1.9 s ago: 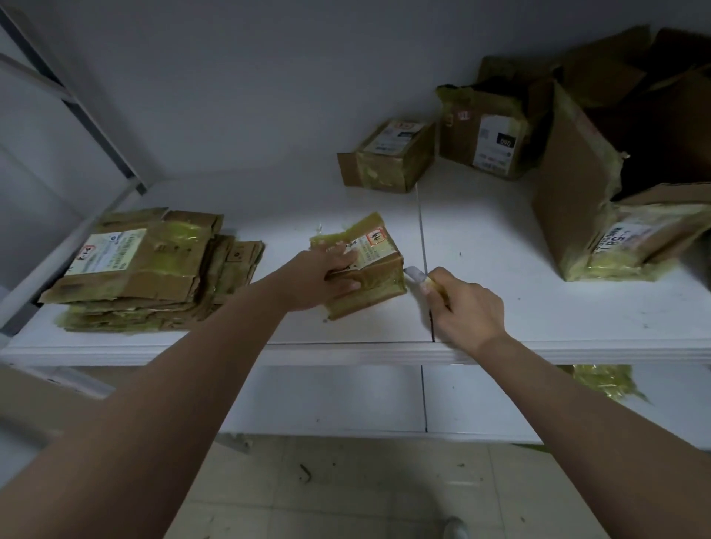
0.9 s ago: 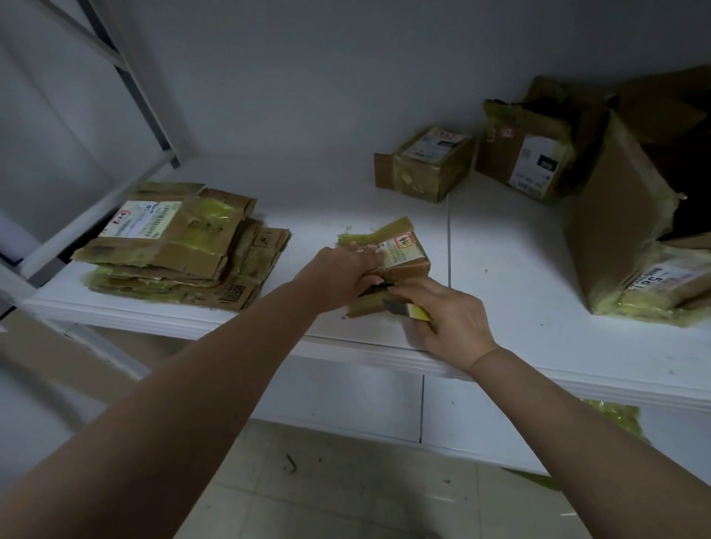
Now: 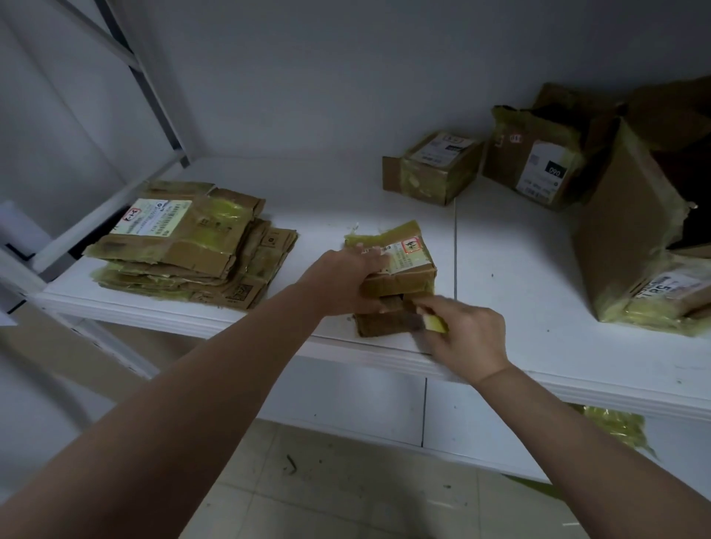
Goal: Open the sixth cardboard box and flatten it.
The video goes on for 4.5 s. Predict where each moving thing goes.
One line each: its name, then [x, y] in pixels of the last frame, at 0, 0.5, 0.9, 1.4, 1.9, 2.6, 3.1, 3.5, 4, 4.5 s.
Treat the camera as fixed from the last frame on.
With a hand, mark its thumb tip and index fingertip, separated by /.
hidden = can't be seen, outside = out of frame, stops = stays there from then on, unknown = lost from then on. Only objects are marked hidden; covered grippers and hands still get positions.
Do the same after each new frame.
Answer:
small cardboard box with pale label: [396, 273] [392, 276] [393, 276] [390, 272] [394, 275] [392, 278] [390, 275] [373, 283] [350, 302] [348, 295]
yellow utility knife: [429, 322] [417, 282] [420, 289] [412, 275] [417, 291] [441, 276] [423, 280] [436, 300] [399, 319] [405, 275]
left hand: [386, 303]/[391, 253] [369, 300]/[384, 260] [379, 302]/[391, 260] [381, 301]/[390, 265] [389, 304]/[392, 263] [373, 254]/[375, 257] [388, 289]/[377, 259] [346, 335]/[356, 260] [323, 337]/[321, 297] [316, 316]/[309, 308]
right hand: [422, 329]/[414, 302] [413, 303]/[416, 265] [418, 286]/[403, 243] [438, 305]/[435, 274] [437, 282]/[422, 261] [416, 268]/[438, 263] [407, 292]/[438, 277] [427, 312]/[417, 266] [396, 326]/[376, 304] [397, 279]/[386, 279]

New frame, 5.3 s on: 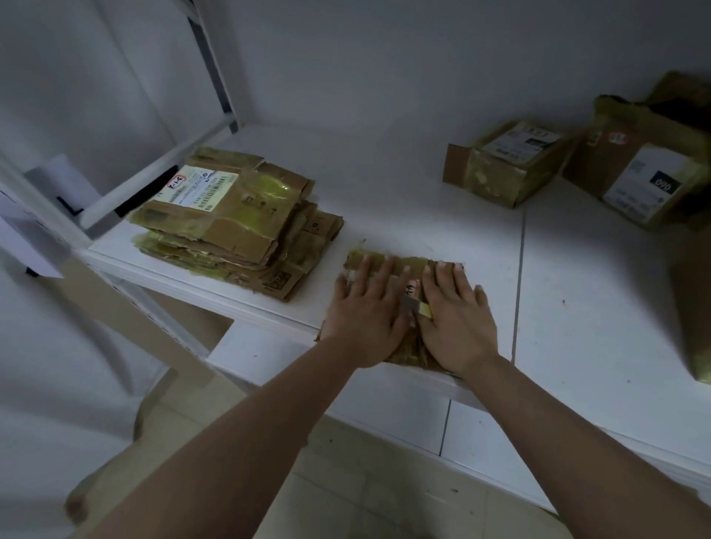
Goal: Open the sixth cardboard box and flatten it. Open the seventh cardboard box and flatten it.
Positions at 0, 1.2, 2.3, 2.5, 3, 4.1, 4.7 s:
small cardboard box with pale label: [404, 306] [400, 268] [222, 212] [226, 213] [223, 214] [231, 187] [231, 187]
small cardboard box with black-and-white label: [511, 161] [511, 161] [511, 161] [511, 161] [511, 161] [516, 163] [475, 206]
yellow utility knife: [420, 308] [425, 282] [257, 218] [260, 217] [286, 210] [576, 224] [563, 244]
left hand: [406, 307]/[406, 263] [402, 285]/[374, 225] [240, 212]/[234, 180] [242, 211]/[238, 181] [241, 206]/[240, 184] [528, 194]/[513, 133] [487, 223]/[483, 168]
right hand: [418, 307]/[429, 263] [430, 294]/[433, 241] [257, 221]/[260, 193] [259, 223]/[263, 195] [277, 208]/[276, 191] [569, 222]/[563, 223] [553, 245]/[567, 239]

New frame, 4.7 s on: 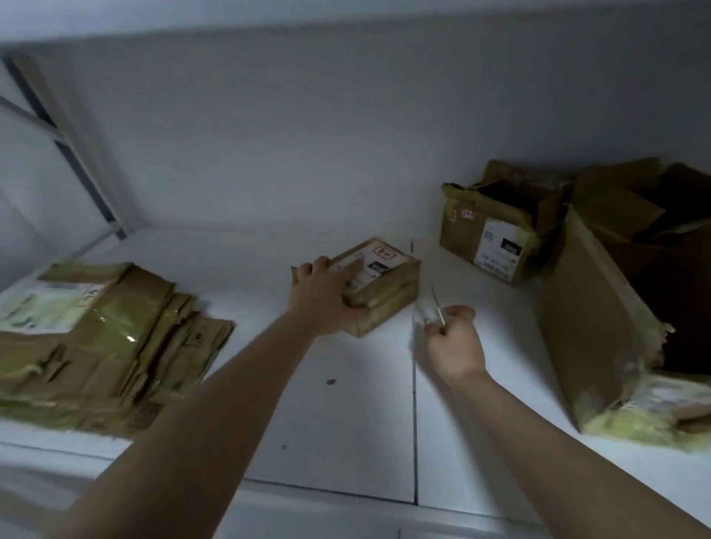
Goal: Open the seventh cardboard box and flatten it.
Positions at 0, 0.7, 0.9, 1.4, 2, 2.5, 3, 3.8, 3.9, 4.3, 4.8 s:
small cardboard box with black-and-white label: [369, 284] [340, 360] [337, 362] [347, 359] [345, 361] [343, 360] stops
yellow utility knife: [441, 316] [407, 399] [407, 395] [415, 358] [442, 382] [421, 350] [405, 403] [430, 461] [429, 458] [437, 459] [416, 449]
left hand: [371, 307]/[359, 255] [331, 432]/[315, 344] [343, 432]/[317, 353] [372, 416]/[358, 366] [372, 416]/[353, 368] [371, 415]/[354, 367] [371, 412]/[351, 365] [373, 410]/[345, 367] [373, 410]/[344, 368] [372, 408]/[345, 365] [382, 401]/[349, 368]
right hand: [432, 319]/[445, 310] [415, 404]/[399, 408] [412, 406]/[396, 410] [419, 372]/[412, 377] [442, 399]/[432, 411] [425, 359]/[421, 362] [414, 419]/[405, 417] [436, 478]/[429, 493] [436, 471]/[432, 488] [448, 474]/[432, 458] [438, 465]/[415, 436]

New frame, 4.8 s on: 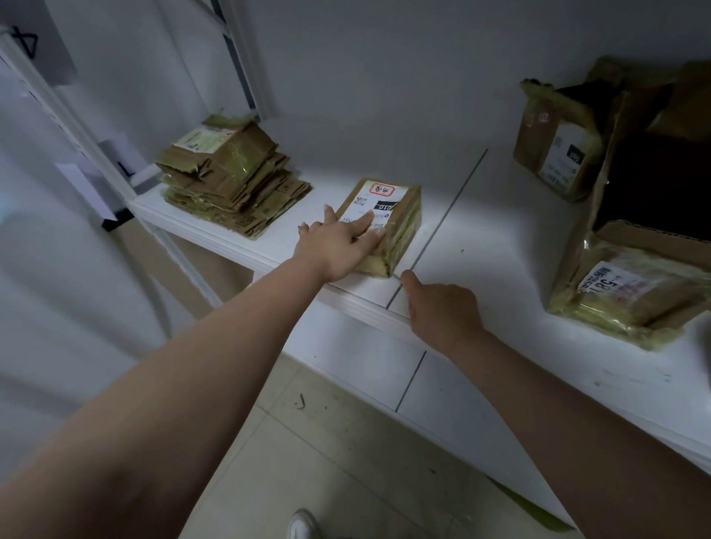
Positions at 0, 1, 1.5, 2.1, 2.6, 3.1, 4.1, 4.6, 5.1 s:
small cardboard box with black-and-white label: [379, 222] [364, 224] [362, 223] [360, 225] [362, 227] [355, 228] [351, 223] [345, 235] [320, 257]
yellow utility knife: [401, 279] [433, 243] [431, 251] [381, 265] [384, 290] [396, 245] [392, 231] [402, 232] [372, 261]
left hand: [379, 230]/[370, 213] [348, 243]/[357, 226] [348, 244]/[354, 220] [344, 236]/[349, 218] [349, 237]/[353, 216] [347, 267]/[349, 216] [357, 246]/[344, 218] [337, 280]/[329, 219] [311, 294]/[298, 282]
right hand: [414, 294]/[404, 271] [436, 242]/[439, 250] [438, 253]/[444, 261] [392, 269]/[373, 247] [389, 294]/[367, 272] [392, 263]/[395, 214] [371, 240]/[391, 206] [397, 250]/[391, 198] [355, 284]/[347, 230]

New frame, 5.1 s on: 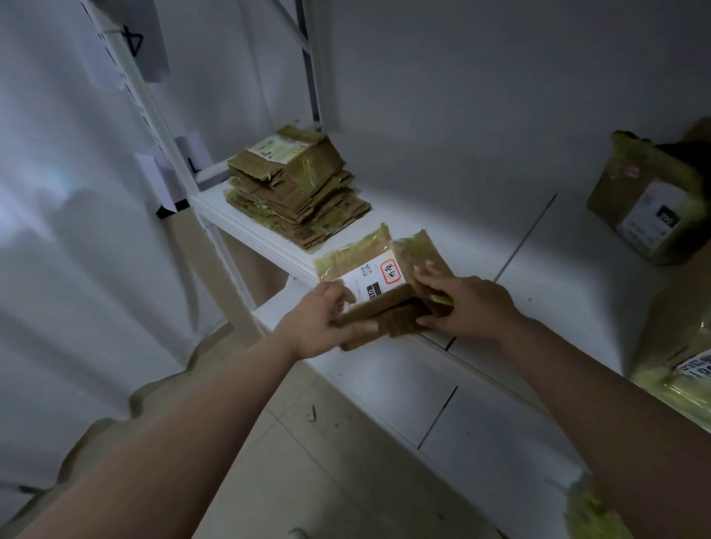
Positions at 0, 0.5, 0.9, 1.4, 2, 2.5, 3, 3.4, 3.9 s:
small cardboard box with black-and-white label: [383, 286] [391, 271] [407, 258] [428, 258] [427, 298] [426, 298] [428, 300] [428, 287] [324, 141]
yellow utility knife: [438, 298] [482, 251] [485, 221] [532, 203] [442, 301] [433, 301] [464, 300] [458, 288] [358, 146]
left hand: [373, 324]/[355, 306] [351, 281]/[332, 267] [372, 261]/[362, 231] [381, 262]/[371, 237] [427, 299]/[418, 262] [428, 303]/[421, 269] [428, 305]/[380, 269] [425, 298]/[397, 254] [302, 147]/[286, 97]
right hand: [417, 319]/[414, 262] [450, 243]/[447, 264] [468, 207]/[450, 218] [523, 180]/[508, 180] [432, 296]/[442, 259] [429, 298]/[439, 264] [464, 307]/[481, 280] [461, 297]/[481, 280] [355, 151]/[371, 138]

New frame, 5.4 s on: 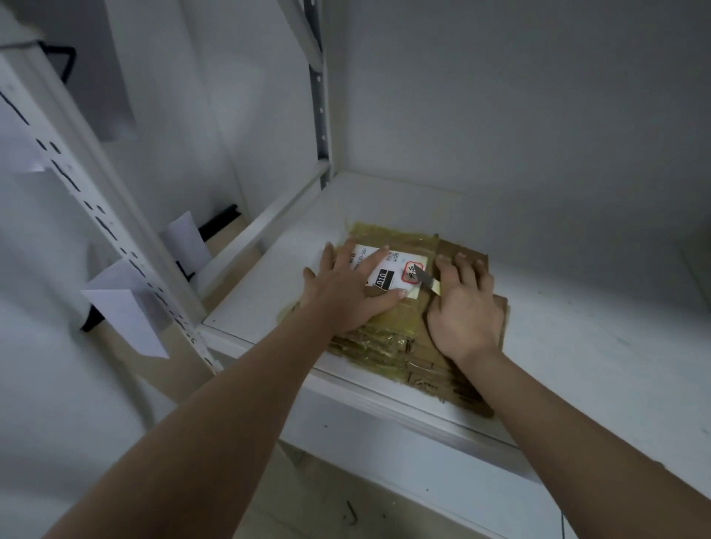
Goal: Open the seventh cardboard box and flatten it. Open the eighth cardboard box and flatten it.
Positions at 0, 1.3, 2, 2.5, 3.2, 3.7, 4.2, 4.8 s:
small cardboard box with black-and-white label: [409, 289] [483, 276] stops
yellow utility knife: [430, 282] outside outside outside outside outside outside outside
left hand: [403, 291]/[384, 244] [697, 335]/[689, 283] outside outside outside outside outside outside
right hand: [440, 294]/[444, 255] outside outside outside outside outside outside outside

